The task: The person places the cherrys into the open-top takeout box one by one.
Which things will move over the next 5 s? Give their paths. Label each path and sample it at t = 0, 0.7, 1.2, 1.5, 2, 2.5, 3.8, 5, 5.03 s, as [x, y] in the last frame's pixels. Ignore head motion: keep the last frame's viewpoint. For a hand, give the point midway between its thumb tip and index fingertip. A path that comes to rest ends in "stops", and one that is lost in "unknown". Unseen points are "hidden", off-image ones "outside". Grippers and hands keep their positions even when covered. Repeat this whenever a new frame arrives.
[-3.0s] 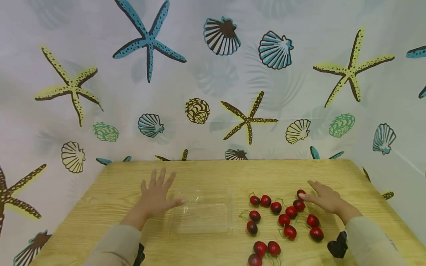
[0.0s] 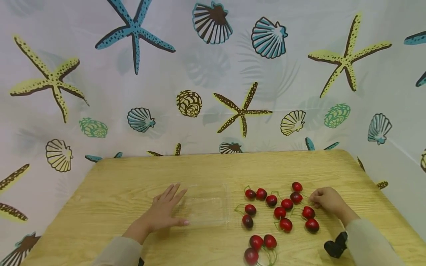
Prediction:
pair of red cherries with joined stems: [297, 193] [296, 181] [287, 178] [280, 178] [267, 183] [253, 187] [221, 195] [206, 200] [205, 200]
right hand: [291, 192] [289, 181] [282, 178] [276, 179] [265, 182] [252, 185] [223, 191] [208, 193] [208, 193]

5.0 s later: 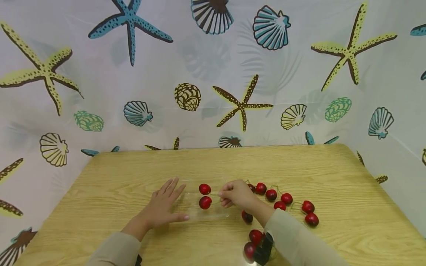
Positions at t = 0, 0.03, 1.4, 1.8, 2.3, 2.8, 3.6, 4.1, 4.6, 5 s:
pair of red cherries with joined stems: [205, 196] [204, 196] [190, 206] [187, 207] stops
right hand: [207, 189] [207, 189] [192, 194] [190, 196] [188, 197] [188, 198] [191, 194] [200, 190] [215, 188] [228, 186]

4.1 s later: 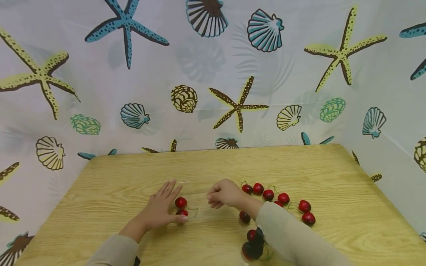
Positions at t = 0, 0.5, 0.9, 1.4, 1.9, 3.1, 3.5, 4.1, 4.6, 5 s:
pair of red cherries with joined stems: [306, 213] [306, 213] [306, 213] [306, 213] [306, 213] [306, 213] [306, 213] [308, 219] [310, 223] [310, 222]
right hand: [197, 191] [212, 188] [225, 187] [240, 188] [254, 187] [271, 184] [272, 186] [274, 197] [276, 202] [279, 198]

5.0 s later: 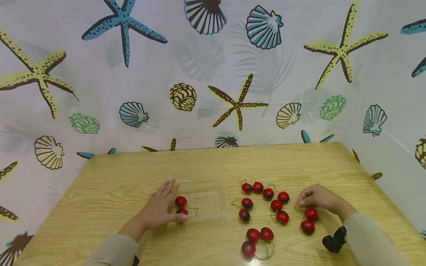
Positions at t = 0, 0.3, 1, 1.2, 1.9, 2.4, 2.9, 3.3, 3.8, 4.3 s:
pair of red cherries with joined stems: [310, 221] [304, 218] [296, 209] [293, 207] [279, 201] [267, 195] [250, 191] [240, 192] [230, 192] [218, 196]
right hand: [279, 197] [277, 193] [272, 186] [270, 183] [259, 177] [250, 172] [236, 168] [228, 168] [219, 169] [208, 173]

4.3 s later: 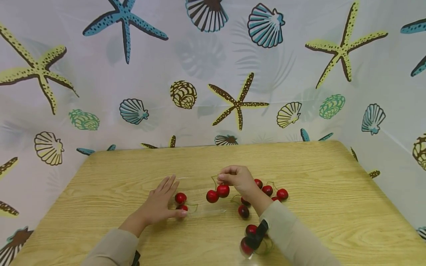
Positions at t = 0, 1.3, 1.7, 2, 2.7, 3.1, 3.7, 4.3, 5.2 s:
pair of red cherries with joined stems: [218, 194] [199, 203] [198, 205] [195, 206] stops
right hand: [208, 171] [189, 180] [187, 183] [187, 185] [189, 186] [191, 185] [196, 182] [208, 177] [232, 171]

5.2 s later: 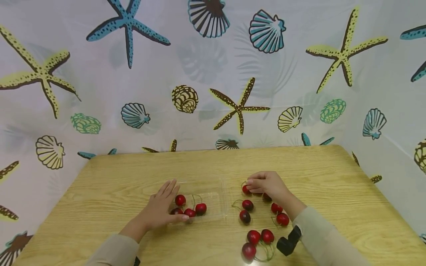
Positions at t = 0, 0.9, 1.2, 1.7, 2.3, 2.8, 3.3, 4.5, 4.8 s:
pair of red cherries with joined stems: [268, 198] [268, 198] [268, 198] [268, 198] [268, 198] [277, 198] [277, 200] [277, 194] [275, 191]
right hand: [233, 176] [255, 172] [258, 170] [260, 172] [261, 178] [260, 179] [259, 180] [263, 173] [261, 170]

